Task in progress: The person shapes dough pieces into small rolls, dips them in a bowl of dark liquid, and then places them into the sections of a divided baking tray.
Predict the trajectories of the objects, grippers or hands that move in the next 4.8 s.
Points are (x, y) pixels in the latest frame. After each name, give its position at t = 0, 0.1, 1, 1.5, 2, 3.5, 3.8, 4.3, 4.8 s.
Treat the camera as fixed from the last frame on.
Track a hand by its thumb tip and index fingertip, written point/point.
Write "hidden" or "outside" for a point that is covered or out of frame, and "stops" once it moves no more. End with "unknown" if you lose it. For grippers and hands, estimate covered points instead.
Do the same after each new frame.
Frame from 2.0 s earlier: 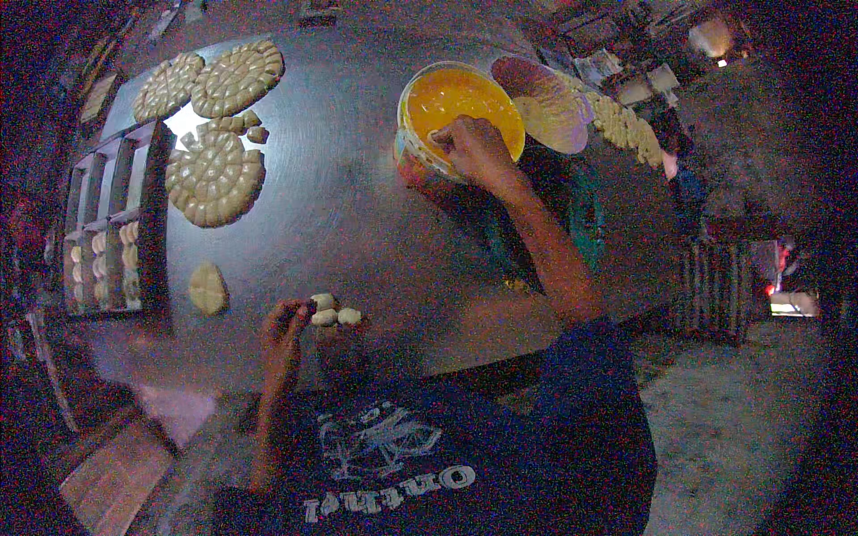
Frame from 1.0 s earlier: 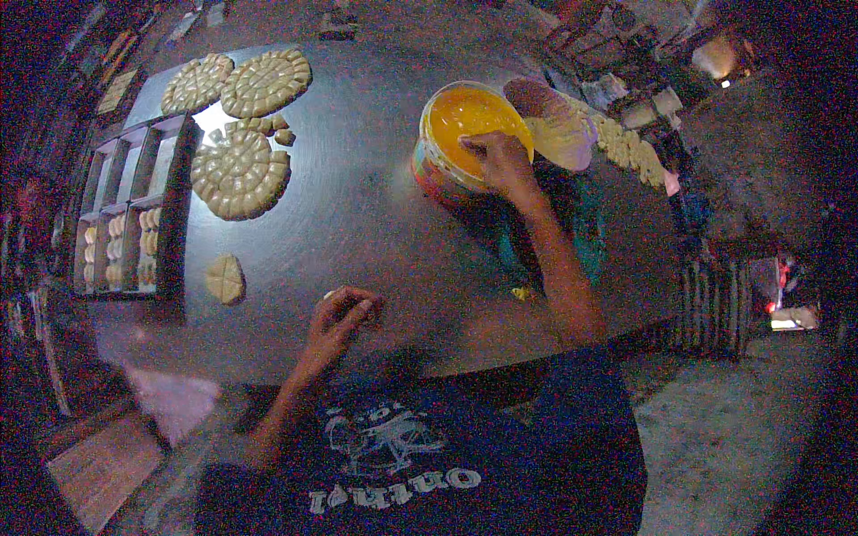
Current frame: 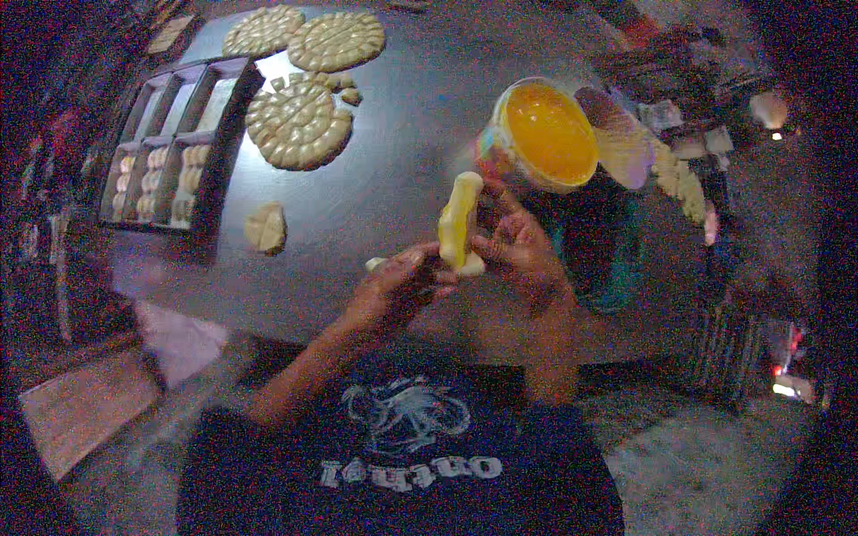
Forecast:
small pale dough piece: (460, 225) (445, 239) (405, 290) (387, 287) (385, 274) (398, 304) (396, 304) (384, 307) hidden
left hand: (417, 253)/(443, 251) (409, 256)/(435, 254) (391, 293)/(389, 277) (375, 263)/(391, 269) (384, 270)/(395, 259) (400, 306)/(395, 252) (284, 262)/(279, 239) (247, 280)/(242, 268) (301, 275)/(297, 258)
right hand: (473, 237)/(477, 180) (453, 252)/(465, 194) (418, 299)/(417, 269) (401, 298)/(391, 276) (403, 274)/(408, 262) (407, 310)/(409, 288) (406, 310)/(402, 299) (386, 315)/(383, 302) (274, 240)/(269, 234)

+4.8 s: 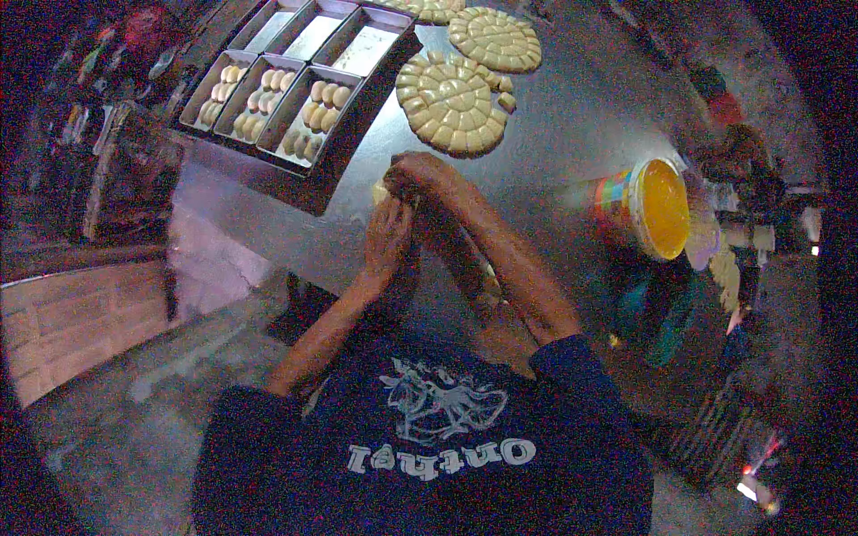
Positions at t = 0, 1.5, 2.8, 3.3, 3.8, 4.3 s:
small pale dough piece: hidden hidden (640, 226) (594, 302) (524, 303) (485, 314)
left hand: (403, 226)/(405, 208) (605, 387)/(623, 348) (514, 312)/(516, 309) (557, 308)/(575, 308) (510, 298)/(511, 285) (482, 320)/(483, 291)
right hand: (395, 184)/(388, 178) (574, 341)/(576, 325) (641, 223)/(640, 217) (608, 325)/(618, 263) (527, 332)/(539, 310) (502, 352)/(499, 332)

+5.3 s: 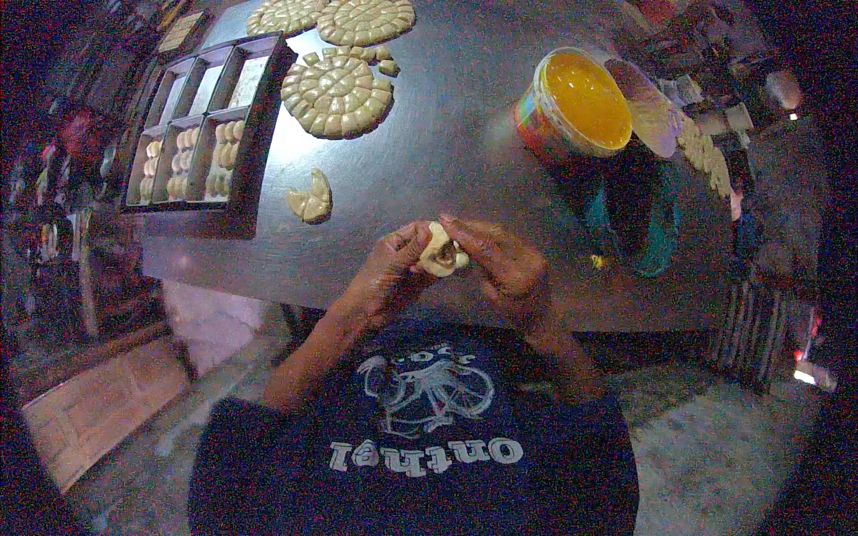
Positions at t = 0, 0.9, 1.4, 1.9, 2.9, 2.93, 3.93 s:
small pale dough piece: (441, 249) (441, 232) (440, 254) (441, 292) (454, 271) (454, 269) (482, 220)
left hand: (424, 225)/(442, 236) (442, 233)/(444, 226) (437, 257)/(442, 252) (430, 276)/(441, 272) (448, 275)/(448, 267) (448, 274)/(447, 267) (459, 263)/(467, 241)
right hand: (458, 257)/(447, 221) (456, 256)/(460, 232) (449, 276)/(447, 258) (446, 299)/(442, 285) (455, 270)/(460, 258) (458, 268)/(461, 257) (489, 221)/(482, 212)

